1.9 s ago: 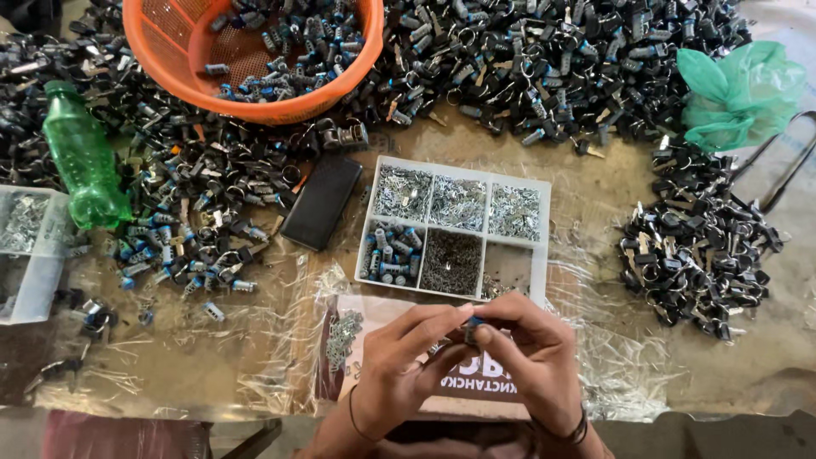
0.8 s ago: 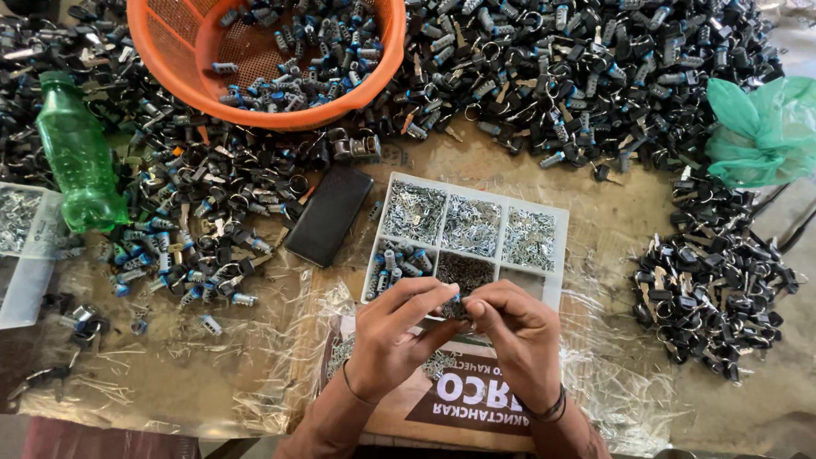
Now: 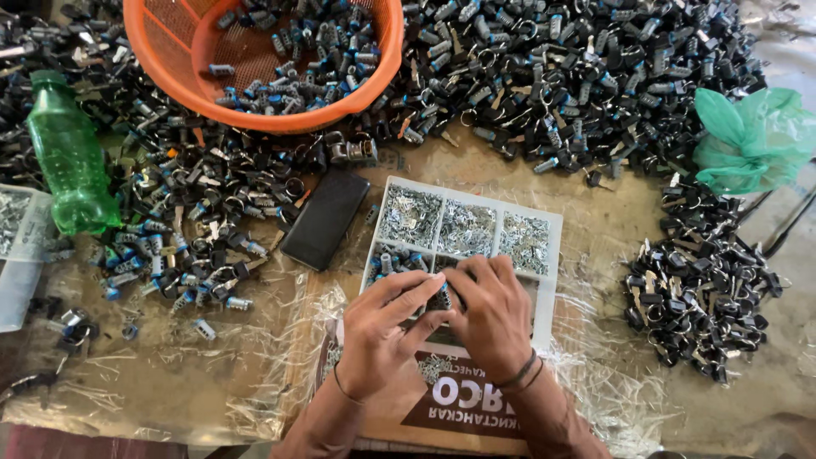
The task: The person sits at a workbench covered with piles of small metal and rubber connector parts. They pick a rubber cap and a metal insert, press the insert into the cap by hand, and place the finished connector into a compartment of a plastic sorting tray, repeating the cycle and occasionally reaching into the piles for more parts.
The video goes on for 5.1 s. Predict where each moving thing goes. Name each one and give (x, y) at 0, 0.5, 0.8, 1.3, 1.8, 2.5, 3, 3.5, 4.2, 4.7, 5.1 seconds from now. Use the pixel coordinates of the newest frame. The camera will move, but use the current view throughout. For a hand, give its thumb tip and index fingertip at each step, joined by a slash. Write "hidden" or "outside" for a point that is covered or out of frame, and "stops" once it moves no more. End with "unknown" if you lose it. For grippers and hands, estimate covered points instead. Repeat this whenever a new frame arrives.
grey lock cylinder with blue cap: (440, 297) (442, 300) (445, 303) (447, 307) (448, 311) (445, 315) (448, 318) stops
left hand: (444, 314)/(437, 278) (449, 316)/(442, 280) (450, 320)/(442, 284) (453, 325)/(445, 289) (453, 330)/(448, 293) (452, 331)/(448, 300) (456, 333)/(450, 297) (456, 331)/(453, 292) (455, 327)/(447, 293) (457, 329)/(453, 296) (461, 328)/(455, 295)
right hand: (449, 289)/(450, 273) (468, 298)/(470, 291) (466, 306)/(466, 308) (465, 304)/(466, 301) (475, 304)/(468, 306) (464, 323)/(464, 313) (469, 319)/(468, 315) (467, 303)/(472, 288) (468, 311)/(467, 305) (464, 316)/(470, 306) (473, 310)/(471, 304)

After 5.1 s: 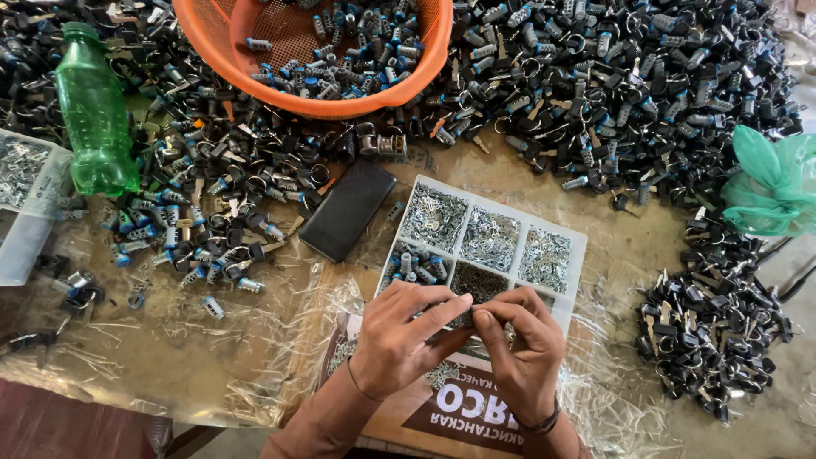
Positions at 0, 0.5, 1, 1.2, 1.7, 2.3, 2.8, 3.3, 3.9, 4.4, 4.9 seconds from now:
grey lock cylinder with blue cap: (462, 316) (452, 313) (403, 290) (399, 283) (402, 276) (394, 266) (397, 266) (402, 271) (403, 276) (394, 271) (401, 272)
left hand: (468, 330)/(468, 297) (455, 330)/(445, 297) (408, 307)/(396, 273) (405, 300)/(393, 265) (410, 291)/(397, 256) (399, 281)/(389, 248) (401, 284)/(393, 249) (405, 288)/(397, 253) (406, 293)/(399, 260) (397, 292)/(392, 261) (403, 292)/(401, 262)
right hand: (480, 314)/(479, 308) (487, 320)/(491, 303) (657, 231)/(690, 209) (651, 235)/(656, 223) (616, 233)/(637, 207) (656, 185)/(686, 151) (633, 199)/(657, 161) (641, 218)/(648, 201) (642, 205)/(650, 198) (648, 155)/(658, 128) (651, 151)/(672, 149)

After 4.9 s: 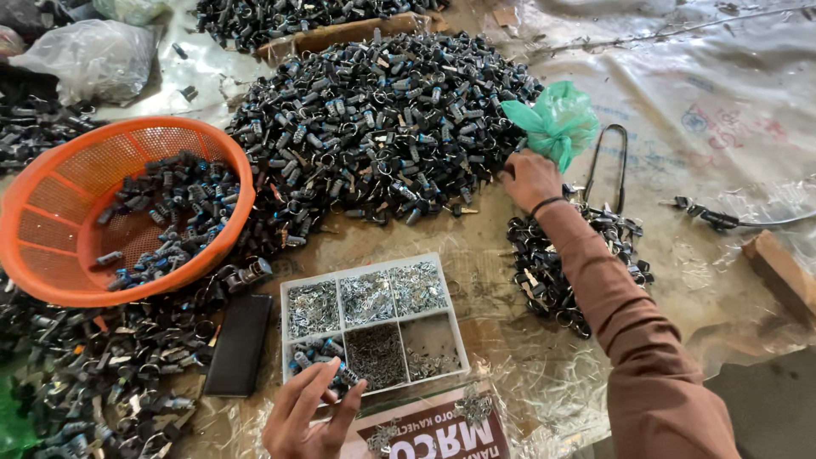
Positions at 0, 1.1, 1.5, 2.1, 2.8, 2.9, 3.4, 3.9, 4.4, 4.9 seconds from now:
grey lock cylinder with blue cap: (347, 375) (353, 374) (326, 376) (352, 418) (364, 423) (361, 427) (390, 440) outside outside outside
black-headed keys on a ring: hidden hidden hidden (503, 217) (510, 193) (545, 184) (507, 334) (493, 367) (505, 357) (512, 364)
left hand: (359, 392)/(341, 366) (364, 389)/(342, 363) (341, 387)/(311, 362) (368, 434)/(336, 410) (378, 432)/(345, 412) (377, 437)/(345, 417) (403, 450)/(373, 422) outside outside outside
right hand: (479, 166)/(493, 156) (477, 154)/(471, 145) (449, 197)/(445, 180) (497, 217)/(501, 207) (504, 185)/(508, 179) (526, 174)/(532, 169) (522, 322)/(523, 316) (513, 378)/(505, 348) (515, 364)/(528, 341) outside

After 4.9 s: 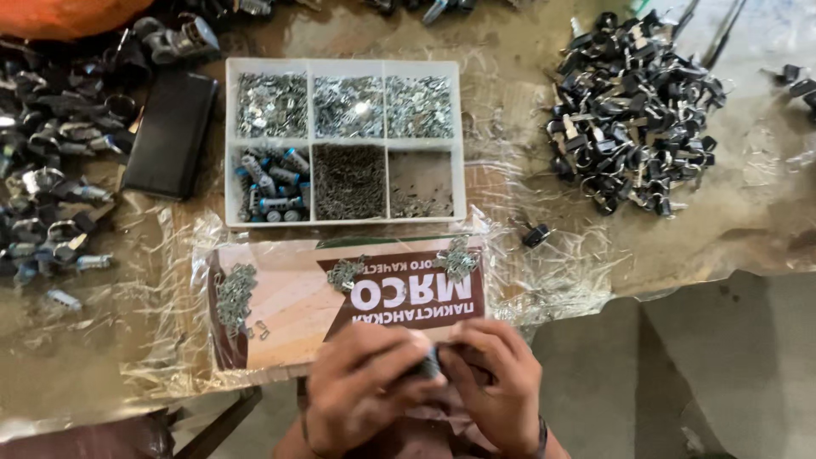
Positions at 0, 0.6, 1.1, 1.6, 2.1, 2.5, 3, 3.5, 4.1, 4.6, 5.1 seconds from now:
grey lock cylinder with blue cap: (430, 362) (348, 341) (378, 347) (411, 364) (433, 368) (436, 369) (439, 367) (426, 370) (393, 364) (400, 362) (424, 372)
left hand: (438, 383)/(419, 345) (364, 353)/(329, 323) (392, 362)/(361, 328) (422, 382)/(399, 345) (438, 388)/(423, 346) (440, 389)/(425, 352) (440, 390)/(433, 354) (433, 389)/(416, 355) (400, 380)/(376, 347) (410, 381)/(385, 344) (431, 393)/(414, 352)
right hand: (448, 350)/(461, 330) (383, 351)/(389, 285) (425, 342)/(432, 293) (443, 371)/(439, 362) (472, 355)/(482, 347) (456, 377)/(460, 368) (459, 374)/(461, 356) (459, 343)/(482, 308) (384, 358)/(382, 292) (446, 352)/(493, 300) (469, 380)/(479, 374)

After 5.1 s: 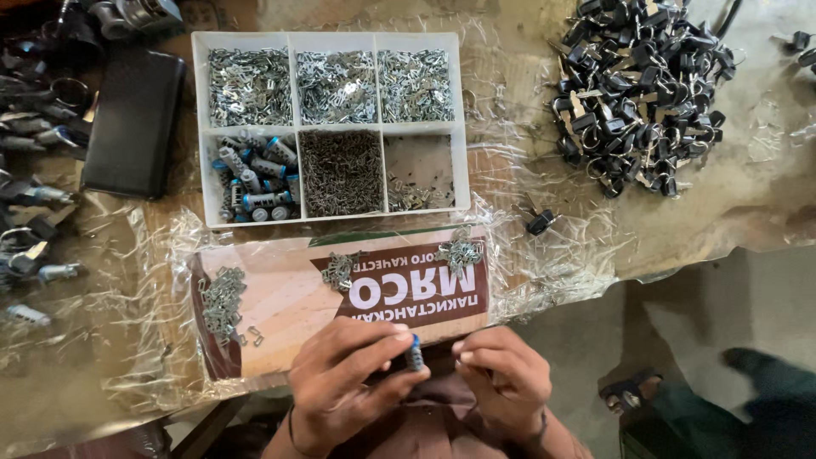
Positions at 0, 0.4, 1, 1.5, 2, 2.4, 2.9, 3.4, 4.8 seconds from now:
grey lock cylinder with blue cap: (414, 354) (416, 363) (422, 364) (419, 372) (340, 347) (389, 346) (406, 350) (413, 353) (402, 338)
left hand: (422, 375)/(403, 336) (420, 385)/(403, 339) (426, 382)/(410, 343) (425, 392)/(405, 353) (355, 365)/(321, 332) (400, 363)/(376, 327) (412, 365)/(392, 331) (416, 373)/(404, 338) (410, 357)/(389, 323)
right hand: (460, 358)/(470, 352) (431, 402)/(441, 389) (436, 362)/(439, 353) (432, 357)/(434, 340) (373, 317)/(395, 247) (446, 345)/(433, 331) (441, 352)/(450, 344) (433, 345)/(437, 340) (463, 298)/(476, 280)

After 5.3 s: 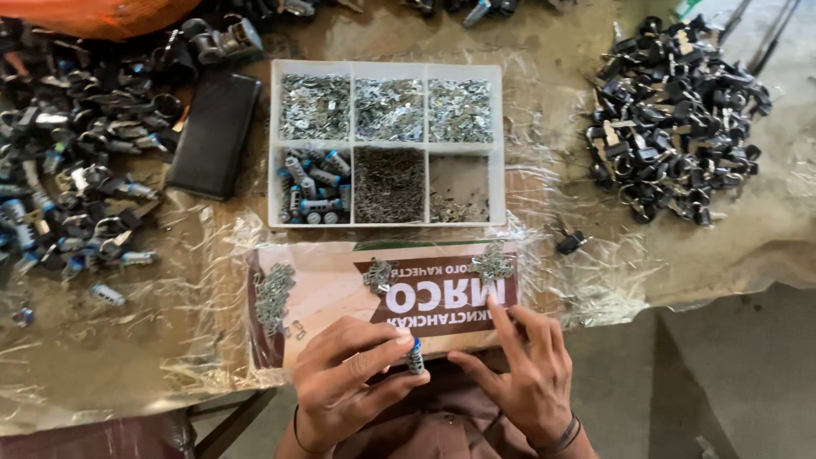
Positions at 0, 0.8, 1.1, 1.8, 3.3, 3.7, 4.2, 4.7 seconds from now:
grey lock cylinder with blue cap: (416, 357) (431, 357) (436, 361) (449, 370) (353, 358) (299, 359) (406, 329) (428, 339)
left hand: (425, 377)/(406, 335) (442, 377)/(421, 337) (439, 379)/(424, 342) (453, 389)/(441, 352) (368, 372)/(337, 345) (319, 370)/(280, 352) (415, 351)/(392, 318) (430, 358)/(409, 325)
right hand: (459, 353)/(497, 304) (458, 368)/(466, 347) (464, 373)/(466, 367) (471, 364)/(464, 341) (392, 352)/(395, 320) (389, 350)/(371, 321) (467, 313)/(465, 298) (468, 338)/(464, 327)

